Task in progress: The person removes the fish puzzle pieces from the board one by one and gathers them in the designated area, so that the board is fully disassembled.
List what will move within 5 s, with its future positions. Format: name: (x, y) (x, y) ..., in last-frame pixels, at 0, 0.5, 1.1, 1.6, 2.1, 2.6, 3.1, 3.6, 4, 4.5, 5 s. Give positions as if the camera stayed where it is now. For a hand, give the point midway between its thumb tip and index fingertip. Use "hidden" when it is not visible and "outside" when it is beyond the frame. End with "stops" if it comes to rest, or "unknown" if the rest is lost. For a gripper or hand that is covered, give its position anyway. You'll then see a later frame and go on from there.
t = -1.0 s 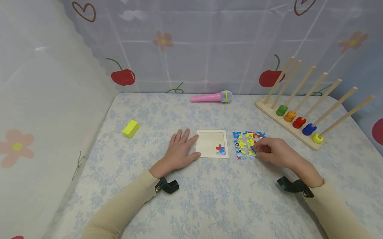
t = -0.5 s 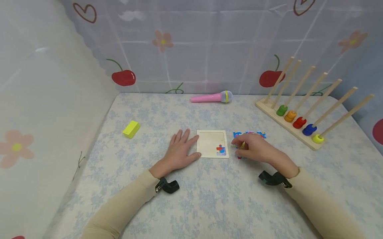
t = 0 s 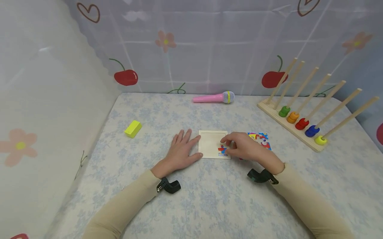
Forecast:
red and blue corner puzzle piece: (223, 151) (223, 151) (223, 150) (223, 150) (223, 148) (234, 141) (261, 143) (269, 153) stops
right hand: (225, 148) (222, 153) (223, 153) (223, 153) (223, 150) (233, 142) (260, 144) (269, 152) (270, 153) stops

